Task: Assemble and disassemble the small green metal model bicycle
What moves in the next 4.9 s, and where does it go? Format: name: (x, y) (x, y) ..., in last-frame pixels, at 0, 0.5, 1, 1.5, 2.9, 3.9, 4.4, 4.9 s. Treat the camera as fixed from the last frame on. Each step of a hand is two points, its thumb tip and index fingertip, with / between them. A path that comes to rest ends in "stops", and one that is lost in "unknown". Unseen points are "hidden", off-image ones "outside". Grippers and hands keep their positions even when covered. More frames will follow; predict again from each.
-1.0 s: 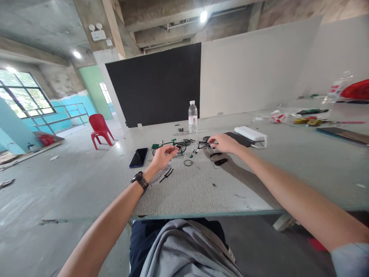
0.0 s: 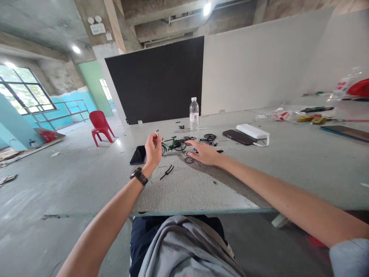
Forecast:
small silver crank piece: (157, 132) (159, 133) (157, 133) hidden (170, 141) stops
right hand: (187, 153)/(184, 143) (187, 153)/(183, 146) (176, 151)/(176, 151) (174, 151)/(175, 153) (177, 146)/(177, 147) (180, 146)/(174, 146) (177, 149)/(177, 148) (175, 149)/(176, 149)

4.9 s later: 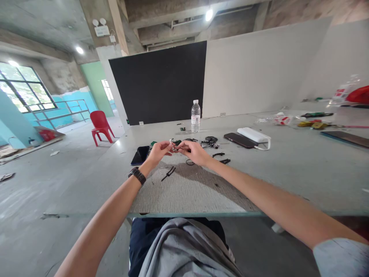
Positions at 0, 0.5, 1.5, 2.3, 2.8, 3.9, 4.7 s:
small silver crank piece: (173, 143) (174, 143) (174, 146) (173, 147) (173, 147) (178, 151) (172, 145)
small silver screwdriver: hidden hidden (197, 151) (196, 148) (198, 145) (183, 151) (182, 155)
left hand: (175, 144)/(175, 147) (175, 145)/(175, 147) (175, 144)/(174, 149) (176, 145)/(175, 150) (177, 146)/(176, 151) (179, 152)/(180, 152) (174, 144)/(173, 146)
right hand: (177, 150)/(177, 150) (177, 149)/(177, 148) (204, 149)/(201, 148) (198, 148)/(196, 148) (195, 144)/(199, 148) (178, 147)/(179, 150) (182, 156)/(181, 158)

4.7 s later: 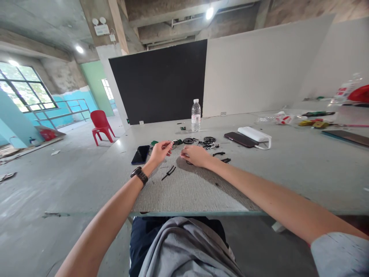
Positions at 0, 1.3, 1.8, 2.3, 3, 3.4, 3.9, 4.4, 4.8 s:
small silver crank piece: (172, 144) (172, 145) (172, 145) (172, 145) (174, 150) (175, 152) (176, 148) stops
small silver screwdriver: (182, 155) (209, 154) (196, 151) (179, 161) (180, 153) (180, 155) (184, 149) stops
left hand: (174, 144)/(173, 145) (175, 147)/(172, 147) (175, 149)/(172, 147) (176, 151)/(175, 145) (181, 153)/(174, 149) (181, 153)/(174, 150) (177, 147)/(175, 149) stops
right hand: (182, 156)/(182, 157) (210, 161)/(211, 158) (196, 154)/(197, 152) (178, 157)/(179, 158) (175, 154)/(180, 156) (175, 155)/(178, 159) (179, 149)/(179, 151) stops

